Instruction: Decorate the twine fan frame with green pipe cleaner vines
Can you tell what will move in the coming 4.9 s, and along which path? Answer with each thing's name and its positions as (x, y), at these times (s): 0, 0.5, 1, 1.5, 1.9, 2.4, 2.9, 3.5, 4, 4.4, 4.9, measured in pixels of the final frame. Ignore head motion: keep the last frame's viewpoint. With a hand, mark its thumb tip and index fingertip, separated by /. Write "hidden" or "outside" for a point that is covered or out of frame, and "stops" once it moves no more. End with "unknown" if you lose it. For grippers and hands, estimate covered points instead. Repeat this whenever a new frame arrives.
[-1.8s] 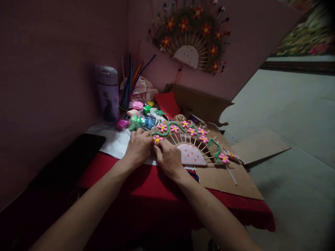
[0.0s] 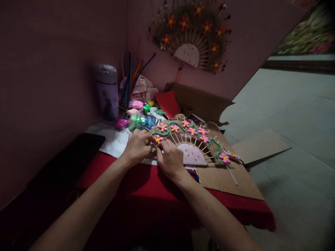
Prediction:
left hand: (151, 144)/(156, 143) (153, 143)/(152, 143) (148, 138)/(151, 137) (146, 142)/(149, 142) (151, 140)/(150, 142) (149, 141)/(151, 141) (149, 144)/(155, 145) (150, 144)/(157, 146) (151, 146)/(157, 148) (152, 147)/(157, 150) (153, 147)/(159, 150)
right hand: (158, 148)/(158, 147) (158, 148)/(158, 149) (158, 149)/(158, 150) (158, 148)/(158, 150) (157, 149)/(159, 150) (155, 149)/(158, 149) (158, 151)/(157, 150) (163, 152)/(158, 151) (165, 154)/(159, 151) (164, 156)/(158, 153) (161, 157)/(158, 156)

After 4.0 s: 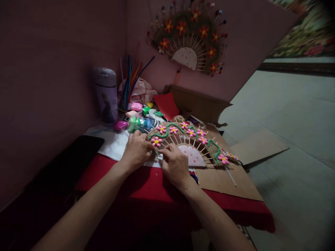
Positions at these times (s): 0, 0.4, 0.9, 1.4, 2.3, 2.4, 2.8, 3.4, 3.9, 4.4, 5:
left hand: (150, 148)/(156, 149) (151, 149)/(156, 152) (151, 149)/(157, 152) (151, 149)/(156, 152) (142, 143)/(146, 145) (143, 144)/(147, 146) (143, 144)/(149, 146) (141, 141)/(147, 142) stops
right hand: (164, 156)/(158, 152) (163, 158)/(157, 155) (160, 158)/(157, 157) (159, 159)/(155, 158) (153, 153)/(150, 151) (153, 152)/(151, 151) (152, 152)/(151, 151) (152, 150)/(150, 147) stops

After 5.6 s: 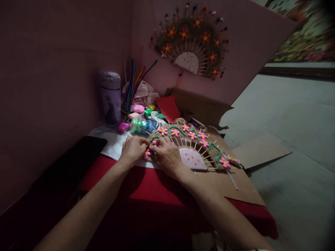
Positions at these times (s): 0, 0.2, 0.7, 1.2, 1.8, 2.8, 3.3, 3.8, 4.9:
left hand: (145, 144)/(149, 145) (143, 142)/(148, 140) (141, 143)/(147, 136) (146, 144)/(149, 139) (145, 144)/(148, 139) (142, 143)/(147, 138) (144, 142)/(148, 137) (158, 139)/(156, 135) (150, 136)/(147, 141)
right hand: (151, 152)/(150, 149) (151, 151)/(150, 149) (155, 149)/(151, 147) (150, 149)/(150, 146) (150, 148)/(149, 145) (158, 142)/(155, 136) (167, 139)/(159, 133) (164, 143)/(155, 137) (150, 158)/(148, 150)

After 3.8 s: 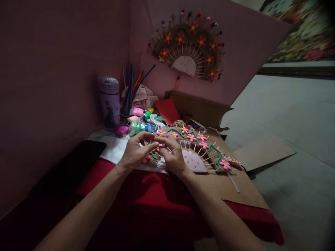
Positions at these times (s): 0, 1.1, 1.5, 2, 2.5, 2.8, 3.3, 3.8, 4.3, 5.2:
left hand: (156, 142)/(154, 138) (146, 140)/(144, 144) (148, 156)/(150, 154) (136, 158)/(136, 160) (142, 159)/(144, 161) (141, 158)/(141, 162) (142, 159)/(144, 161) (141, 158)/(141, 162) (156, 154)/(156, 151) (154, 165)/(160, 159)
right hand: (162, 146)/(153, 140) (148, 161)/(146, 153) (151, 168)/(149, 170) (164, 156)/(163, 156) (165, 152)/(163, 151) (164, 152)/(162, 151) (164, 151)/(162, 150) (163, 151)/(161, 151) (168, 149)/(166, 148) (155, 157)/(154, 168)

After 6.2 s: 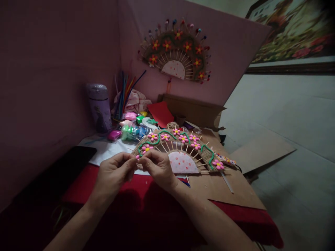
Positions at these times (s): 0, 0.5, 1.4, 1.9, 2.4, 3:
left hand: (140, 159)/(138, 164) (142, 155)/(138, 153) (106, 110)/(108, 120) (138, 129)/(134, 131) (151, 135)/(147, 143) (156, 142)/(153, 151)
right hand: (140, 159)/(142, 165) (137, 162)/(137, 159) (155, 149)/(151, 146) (162, 141)/(159, 139) (158, 145)/(156, 142) (154, 147)/(156, 157)

